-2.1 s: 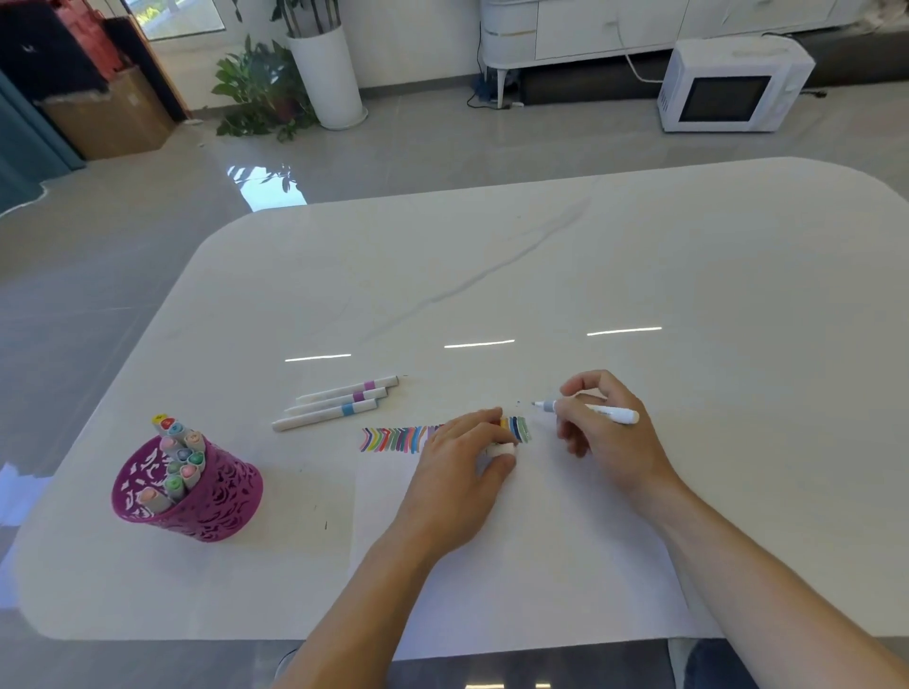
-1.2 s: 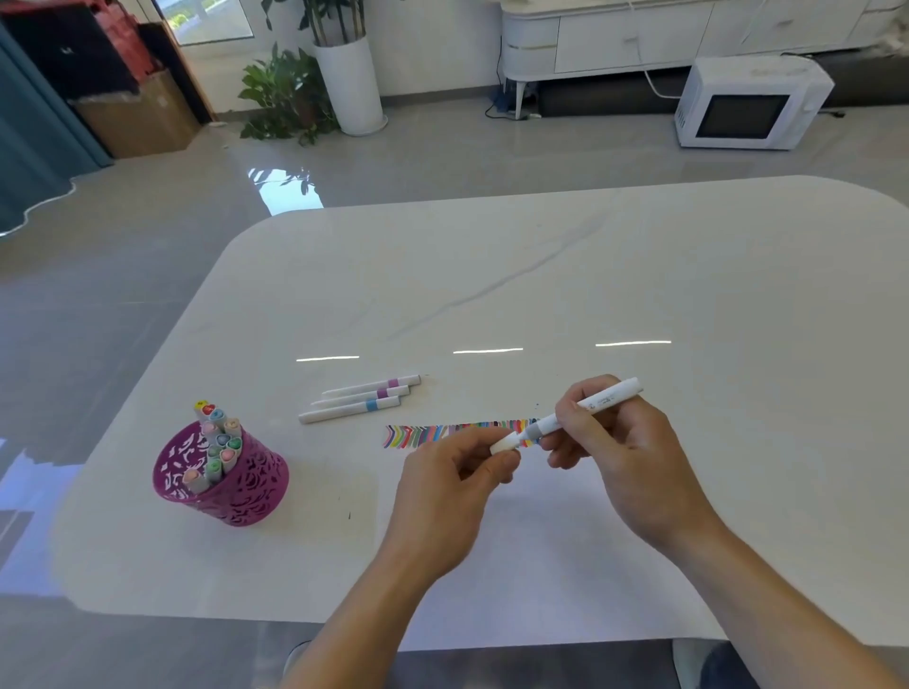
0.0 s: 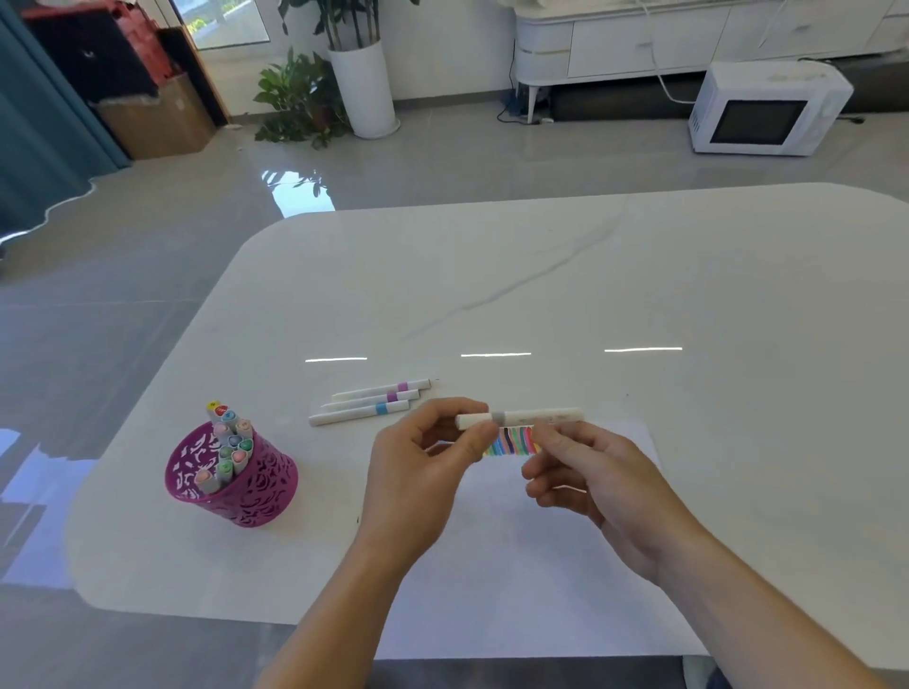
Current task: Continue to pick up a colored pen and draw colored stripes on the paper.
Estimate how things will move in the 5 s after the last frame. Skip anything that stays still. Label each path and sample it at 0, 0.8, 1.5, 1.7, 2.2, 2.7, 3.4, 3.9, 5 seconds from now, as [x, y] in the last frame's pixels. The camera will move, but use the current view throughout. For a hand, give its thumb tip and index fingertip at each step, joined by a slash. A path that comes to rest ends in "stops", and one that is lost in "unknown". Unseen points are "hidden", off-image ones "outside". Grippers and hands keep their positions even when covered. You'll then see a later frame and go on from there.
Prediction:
white marker with gray band: [518, 418] [261, 393] [135, 404] [177, 420] [188, 415] [194, 430] stops
white marker with blue band: [361, 412] [361, 412] [361, 412] [361, 412] [361, 412] [361, 412] [370, 430] [438, 390] [547, 475]
left hand: [493, 424]/[488, 413] [260, 397]/[248, 363] [132, 406]/[122, 376] [185, 418]/[175, 395] [210, 422]/[212, 412] [352, 433]/[364, 404] [362, 432]/[362, 430] [427, 406]/[446, 377] [526, 466]/[534, 463]
right hand: [538, 424]/[525, 442] [486, 492]/[487, 486] [476, 490]/[476, 487] [477, 492]/[476, 488] [477, 489]/[477, 486] [509, 478]/[507, 472] [535, 478]/[534, 473] [529, 477]/[528, 472] [529, 474]/[561, 491]

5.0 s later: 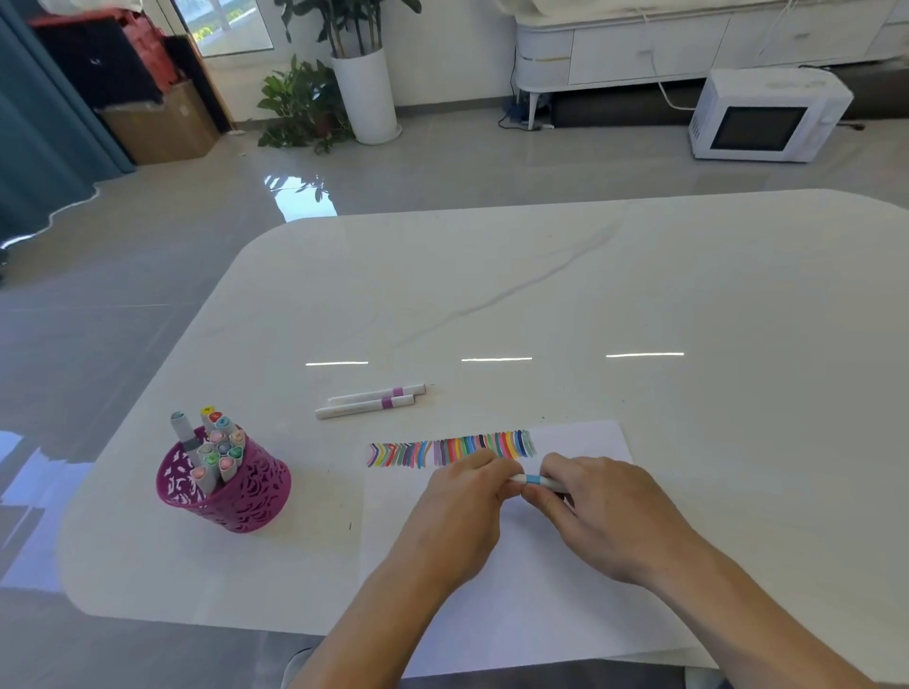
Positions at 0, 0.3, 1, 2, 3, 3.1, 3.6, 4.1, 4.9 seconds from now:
white marker with blue band: [540, 482] [543, 481] [573, 422] [580, 444] [587, 451] [589, 451] [589, 408] [547, 424] [525, 435]
left hand: [519, 473]/[527, 470] [505, 472]/[526, 469] [533, 475]/[542, 463] [530, 478]/[539, 467] [531, 478]/[540, 467] [530, 477]/[539, 467] [495, 444]/[506, 430] [474, 447]/[497, 440] [479, 453]/[497, 460]
right hand: [522, 481]/[553, 498] [521, 478]/[571, 504] [587, 429]/[551, 429] [559, 442]/[567, 445] [562, 449]/[583, 458] [563, 449]/[582, 457] [570, 409]/[559, 413] [547, 414]/[536, 430] [521, 430]/[508, 437]

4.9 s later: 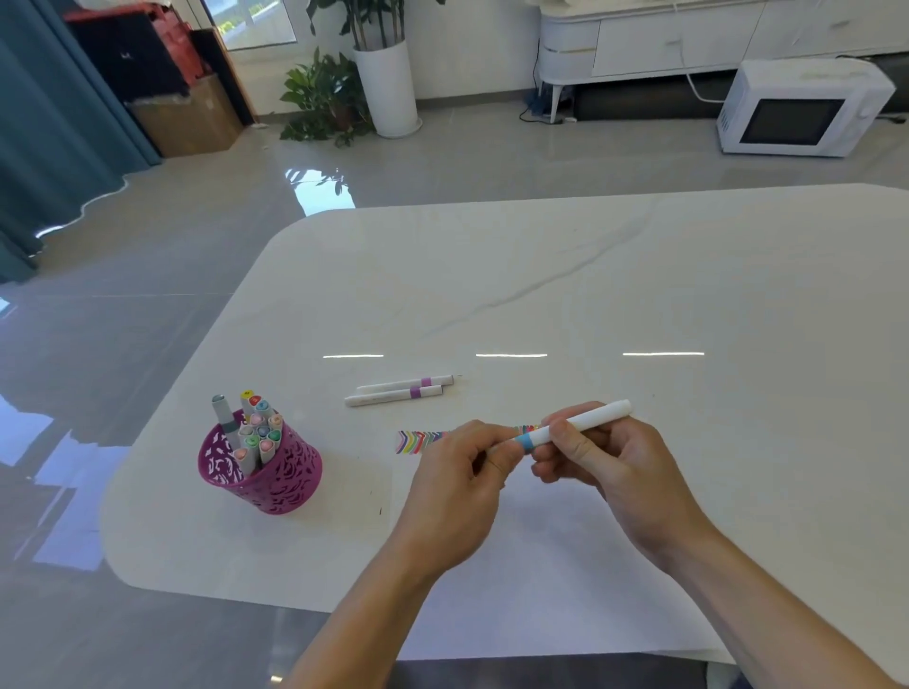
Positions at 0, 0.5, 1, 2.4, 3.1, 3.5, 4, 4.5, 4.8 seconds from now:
white marker with blue band: [568, 425] [418, 392] [213, 376] hidden hidden hidden hidden hidden hidden
white marker with purple band: [393, 396] [393, 396] [393, 396] [393, 396] [406, 399] [462, 383] [532, 443] [566, 468] [568, 467]
left hand: [513, 443]/[532, 451] [411, 398]/[403, 378] [213, 393]/[196, 346] [392, 419]/[397, 383] [392, 411]/[393, 406] [463, 396]/[469, 371] [523, 435]/[519, 427] [523, 454]/[541, 469] [524, 456]/[540, 470]
right hand: [558, 421]/[542, 428] [536, 454]/[534, 448] [510, 482]/[510, 467] [541, 461]/[534, 455] [545, 470]/[542, 463] [540, 458]/[538, 449] [538, 455]/[538, 458] [542, 469]/[590, 491] [545, 466]/[596, 491]

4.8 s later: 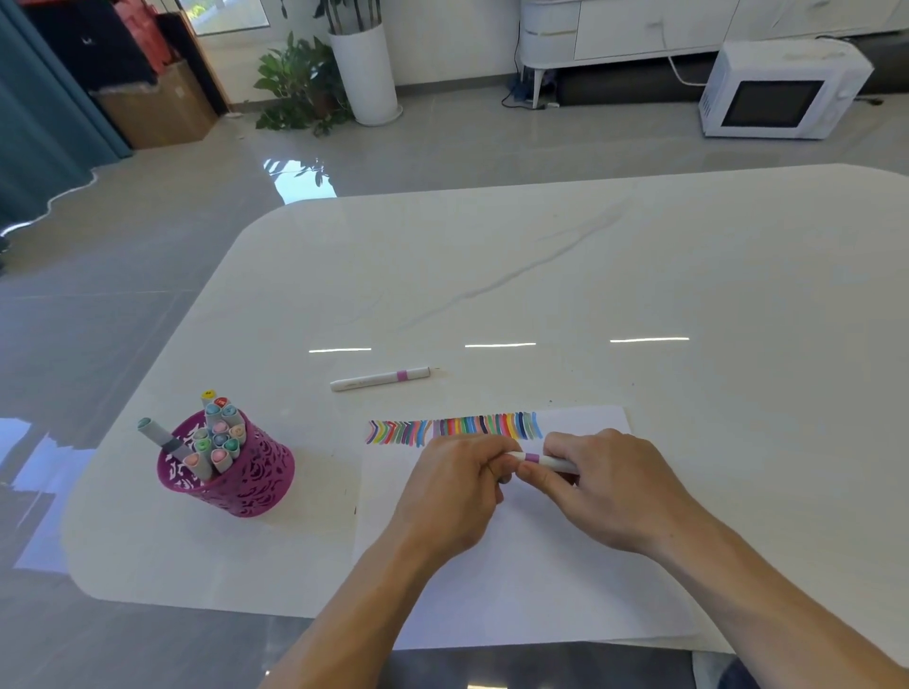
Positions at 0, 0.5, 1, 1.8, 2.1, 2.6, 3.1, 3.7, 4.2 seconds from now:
white marker with purple band: [541, 460] [576, 448] [580, 400] [589, 433] [583, 432] [591, 437] [601, 425] [597, 395] [555, 409]
left hand: [499, 449]/[516, 463] [485, 433]/[508, 440] [514, 451]/[524, 438] [519, 464]/[528, 455] [519, 463]/[528, 453] [519, 462]/[530, 453] [518, 459]/[532, 445] [486, 423]/[504, 411] [480, 428]/[507, 432]
right hand: [520, 459]/[573, 482] [534, 441]/[603, 472] [586, 411]/[547, 393] [558, 428]/[571, 431] [555, 423]/[566, 430] [558, 436]/[580, 441] [570, 423]/[584, 426] [585, 385]/[579, 401] [544, 402]/[543, 418]

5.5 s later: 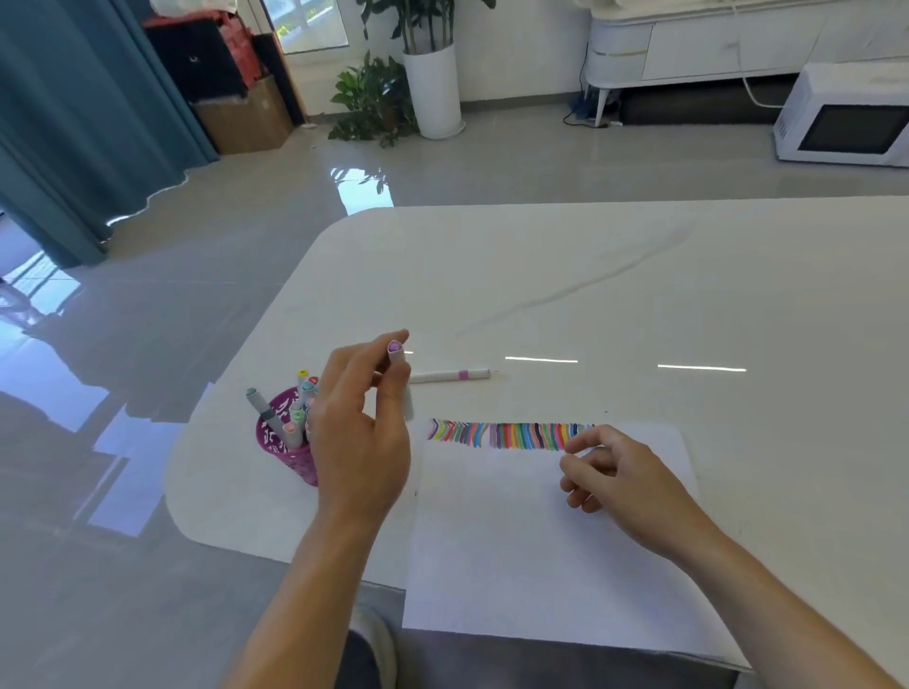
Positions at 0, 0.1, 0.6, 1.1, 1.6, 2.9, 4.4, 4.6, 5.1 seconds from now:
white marker with purple band: [401, 372] [369, 352] [292, 350] [284, 382] [293, 393] stops
white marker with pink band: [447, 376] [447, 376] [447, 376] [447, 376] [447, 376] [455, 371] [605, 473] [641, 453] [636, 438]
left hand: [396, 357]/[406, 339] [359, 351]/[372, 333] [281, 361]/[295, 333] [291, 376]/[298, 362] [306, 376]/[303, 361] [432, 380]/[440, 378] [573, 458]/[580, 464] [554, 442]/[559, 450] [569, 456]/[577, 445]
right hand: [565, 458]/[566, 455] [561, 462]/[563, 459] [556, 464]/[557, 460] [555, 463]/[555, 458] [554, 460]/[555, 459] [586, 458]/[585, 454] [587, 461]/[630, 495] [614, 436]/[669, 477] [626, 431]/[614, 430]

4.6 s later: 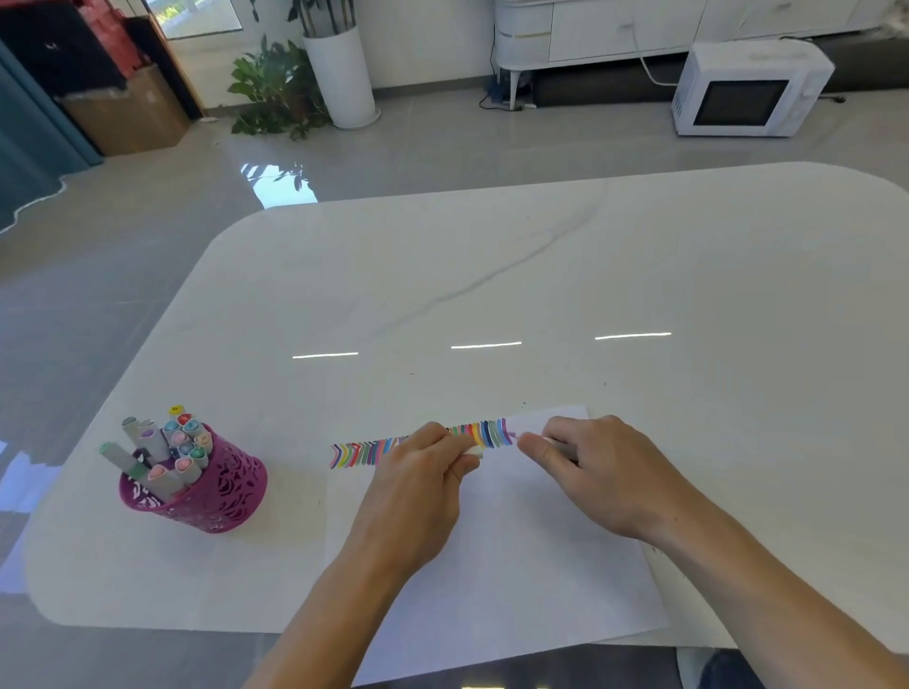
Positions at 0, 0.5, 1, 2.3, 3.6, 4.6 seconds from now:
white marker with pink band: [554, 446] [550, 430] [567, 431] [565, 443] [532, 416] [406, 446]
left hand: [467, 447]/[474, 454] [486, 458]/[494, 445] [484, 467]/[489, 456] [488, 464]/[494, 437] [465, 434]/[490, 438] [385, 426]/[386, 419]
right hand: [525, 433]/[582, 468] [540, 424]/[527, 425] [531, 412]/[518, 433] [530, 442]/[554, 447] [515, 406]/[504, 423] [501, 456]/[498, 465]

